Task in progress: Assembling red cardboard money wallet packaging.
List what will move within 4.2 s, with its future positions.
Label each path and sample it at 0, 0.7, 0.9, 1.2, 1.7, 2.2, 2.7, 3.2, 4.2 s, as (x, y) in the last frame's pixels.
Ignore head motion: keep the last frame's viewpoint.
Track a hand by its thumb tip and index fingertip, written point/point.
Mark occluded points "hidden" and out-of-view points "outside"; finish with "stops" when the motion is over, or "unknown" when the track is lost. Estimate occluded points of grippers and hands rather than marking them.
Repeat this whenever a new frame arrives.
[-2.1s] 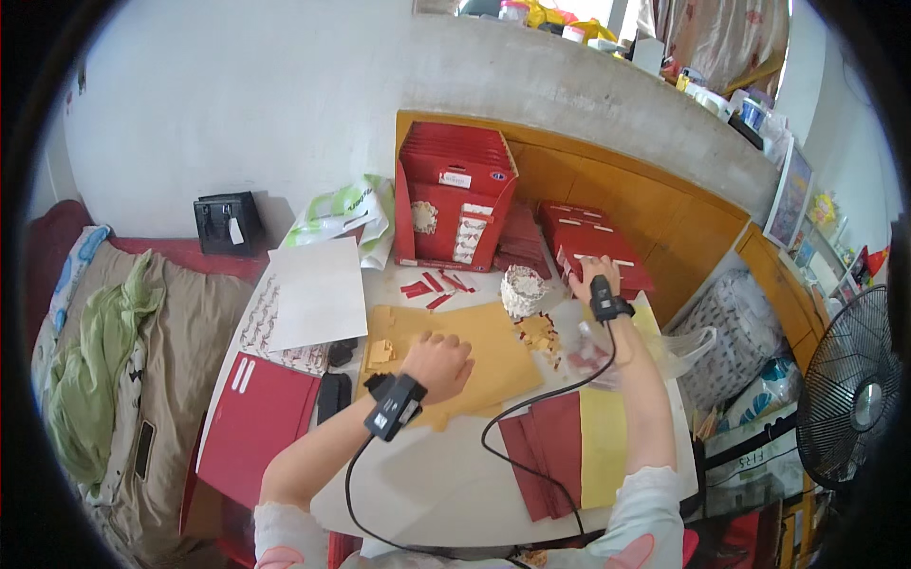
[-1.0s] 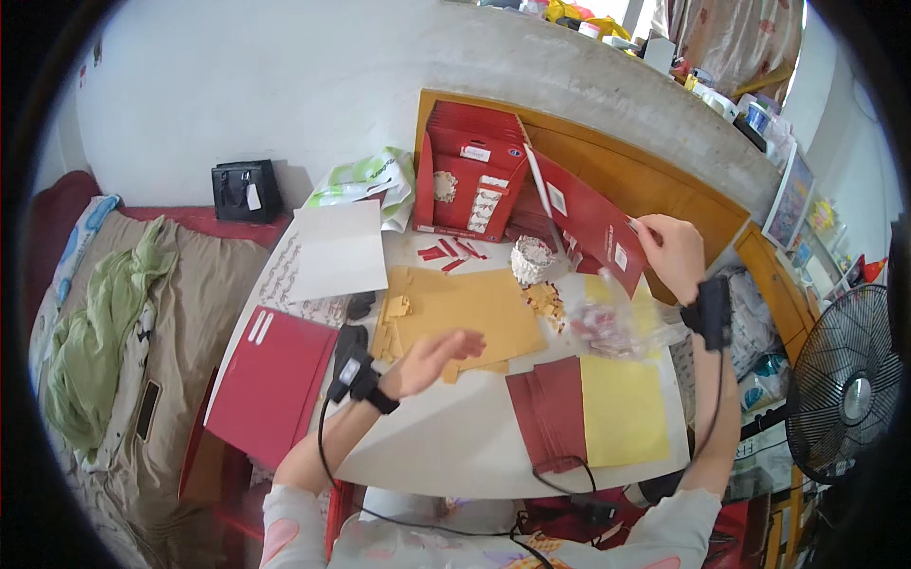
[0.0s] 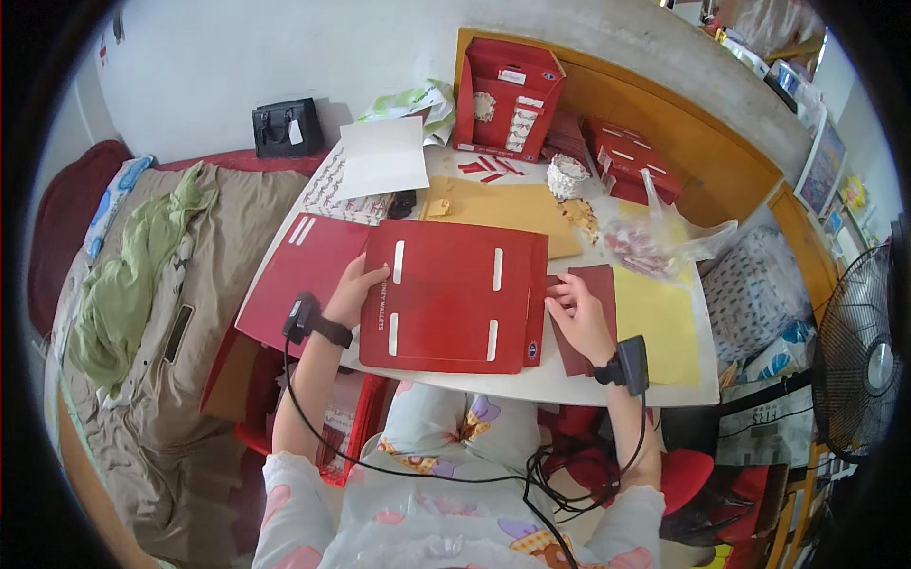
flat red cardboard wallet package with white slots: (453, 299) (466, 265) (469, 270) (467, 271) (468, 272) (467, 266) (469, 268) (465, 266) (455, 279)
left hand: (386, 268)/(393, 253) (400, 241)/(403, 222) (401, 248)/(406, 228) (398, 249)/(403, 229) (401, 249)/(403, 228) (396, 246)/(401, 230) (396, 246)/(403, 231) (393, 246)/(400, 227) (400, 251)/(404, 232)
right hand: (550, 299)/(552, 284) (548, 266)/(551, 253) (552, 271)/(556, 258) (548, 270)/(554, 258) (551, 274)/(557, 262) (553, 266)/(553, 255) (564, 261)/(553, 247) (560, 266)/(558, 258) (556, 251)/(563, 250)

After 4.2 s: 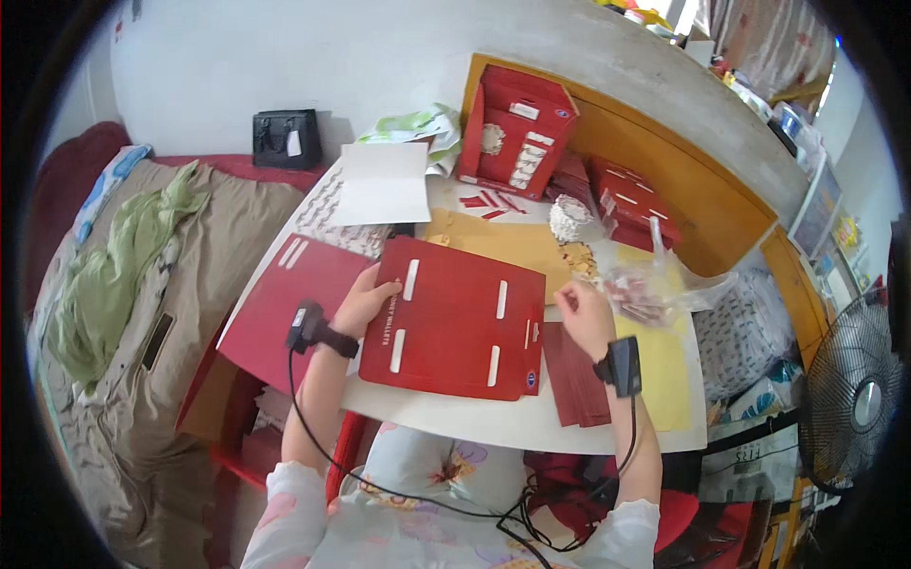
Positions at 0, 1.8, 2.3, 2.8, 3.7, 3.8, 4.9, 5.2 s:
flat red cardboard wallet package with white slots: (454, 320) (473, 369) stops
left hand: (399, 287)/(405, 267) (490, 381)/(485, 318) (486, 388)/(486, 314) (482, 391)/(478, 335) (466, 394)/(467, 327) (465, 393)/(472, 323) (460, 399)/(467, 348) (462, 395)/(463, 346)
right hand: (559, 297)/(566, 296) (520, 313)/(516, 303) (507, 329)/(504, 313) (501, 354)/(493, 337) (495, 342)/(492, 337) (493, 341)/(492, 338) (491, 372)/(477, 350) (490, 381)/(471, 355)

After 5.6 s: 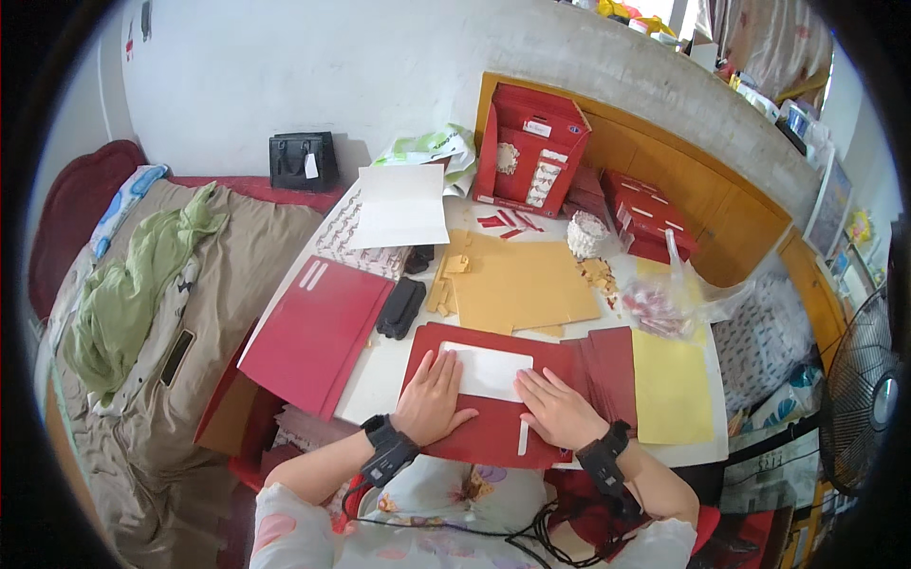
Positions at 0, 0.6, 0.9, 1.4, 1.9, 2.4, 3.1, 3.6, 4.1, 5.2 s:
left hand: (476, 412)/(456, 361) (473, 423)/(456, 372) (471, 431)/(457, 368) (460, 415)/(459, 372) (461, 415)/(462, 372) (465, 416)/(461, 370) (476, 419)/(478, 371) (483, 414)/(490, 367) (480, 418)/(487, 376) (474, 444)/(483, 393)
right hand: (526, 414)/(521, 381) (522, 214)/(540, 179) (521, 193)/(544, 163) (515, 179)/(543, 154) (517, 173)/(545, 152) (517, 172)/(546, 150) (526, 307)/(527, 267) (518, 400)/(512, 370) (518, 395)/(508, 374) (511, 361)/(520, 336)

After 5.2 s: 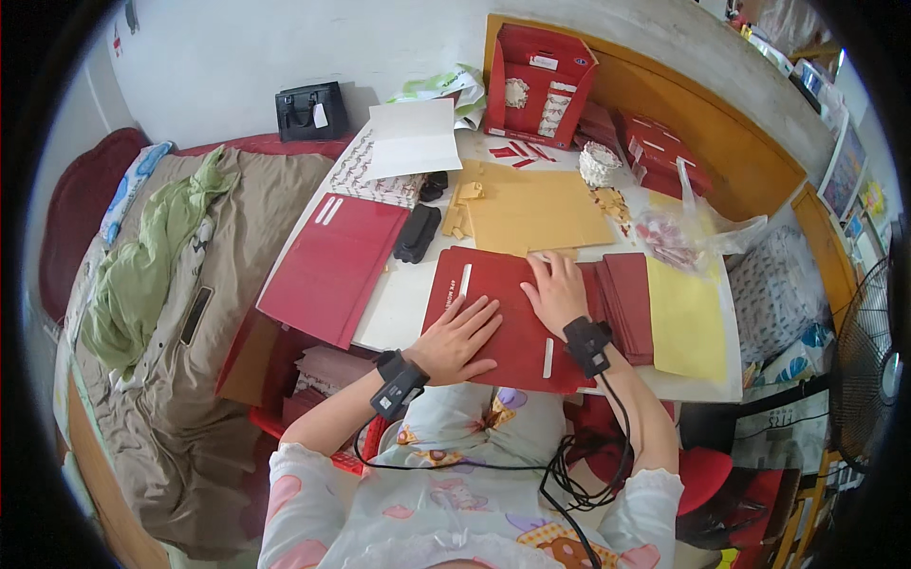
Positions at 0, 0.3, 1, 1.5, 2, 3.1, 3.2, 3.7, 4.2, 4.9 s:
left hand: (492, 368)/(500, 315) (494, 382)/(502, 323) (503, 375)/(506, 323) (508, 372)/(509, 346) (492, 360)/(490, 349) (473, 343)/(494, 322) (482, 350)/(490, 334) (481, 354)/(490, 337) (490, 343)/(492, 335) (493, 329)/(482, 295)
right hand: (527, 285)/(536, 259) (553, 310)/(552, 288) (577, 343)/(572, 328) (564, 358)/(562, 338) (543, 362)/(541, 353) (543, 365)/(538, 333) (537, 359)/(535, 332) (531, 359)/(524, 345) (528, 345)/(527, 332) (512, 334)/(521, 298)

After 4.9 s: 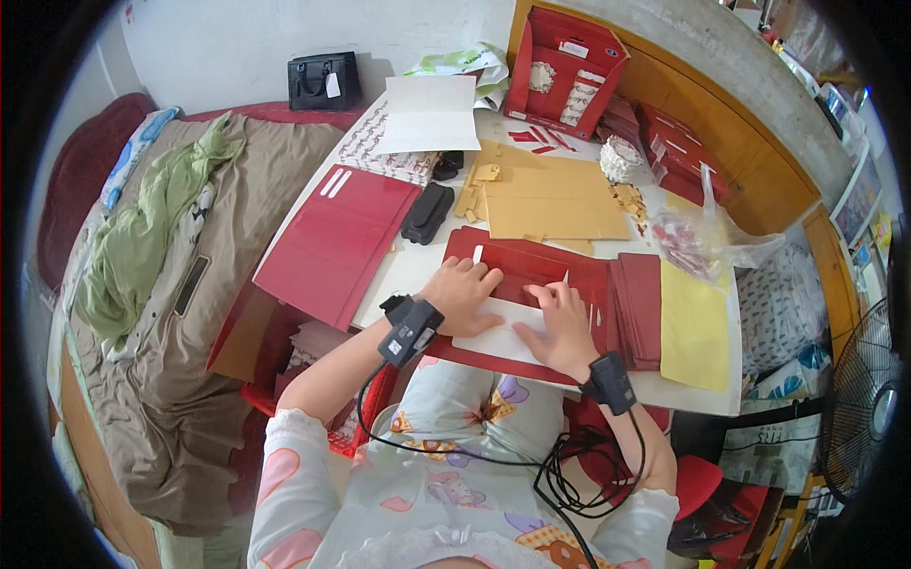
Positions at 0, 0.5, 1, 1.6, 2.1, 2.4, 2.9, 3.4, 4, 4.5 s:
left hand: (499, 320)/(490, 283) (482, 315)/(486, 286) (471, 314)/(485, 288) (489, 330)/(491, 317) (498, 301)/(499, 266) (494, 298)/(495, 260) (499, 322)/(503, 306) (485, 375)/(508, 331) (475, 369)/(519, 339) (470, 342)/(500, 316)
right hand: (519, 326)/(531, 290) (534, 324)/(542, 285) (561, 324)/(561, 292) (545, 335)/(546, 326) (541, 309)/(556, 278) (542, 309)/(559, 267) (570, 324)/(583, 293) (555, 373)/(566, 319) (566, 370)/(570, 330) (644, 314)/(633, 296)

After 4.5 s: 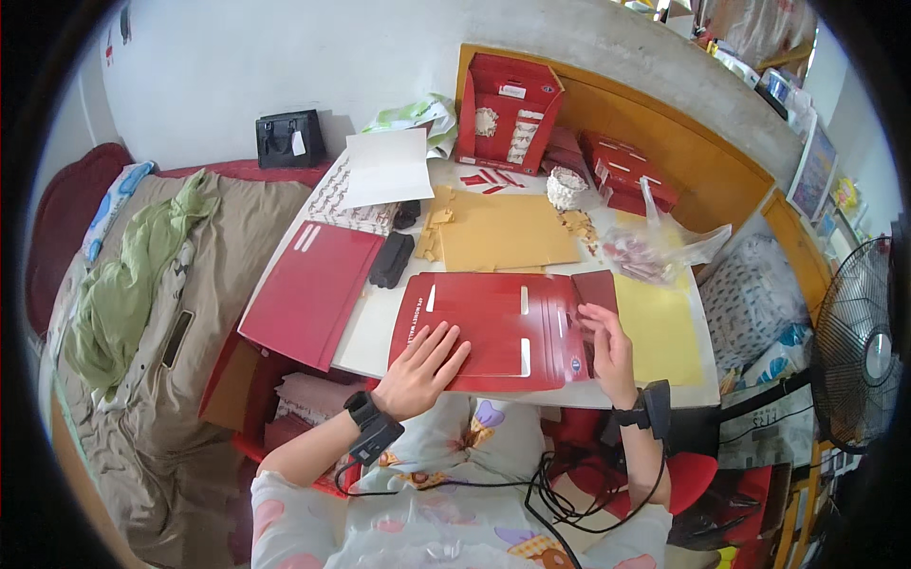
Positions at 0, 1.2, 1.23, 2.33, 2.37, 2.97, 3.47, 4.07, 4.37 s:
flat red cardboard wallet package with white slots: (487, 331) (496, 326) (498, 328) (493, 352) (494, 354) (501, 369) (496, 372) (490, 377) (491, 382)
left hand: (441, 370)/(464, 344) (510, 272)/(492, 257) (510, 274)/(492, 259) (512, 322)/(502, 291) (512, 325)/(506, 292) (534, 350)/(508, 319) (523, 339)/(500, 311) (538, 333)/(528, 309) (539, 327)/(519, 315)
right hand: (600, 324)/(587, 310) (587, 316)/(588, 294) (583, 316)/(584, 292) (572, 348)/(543, 311) (573, 353)/(541, 314) (586, 376)/(543, 326) (571, 353)/(545, 326) (559, 332)/(531, 315) (557, 330)/(533, 312)

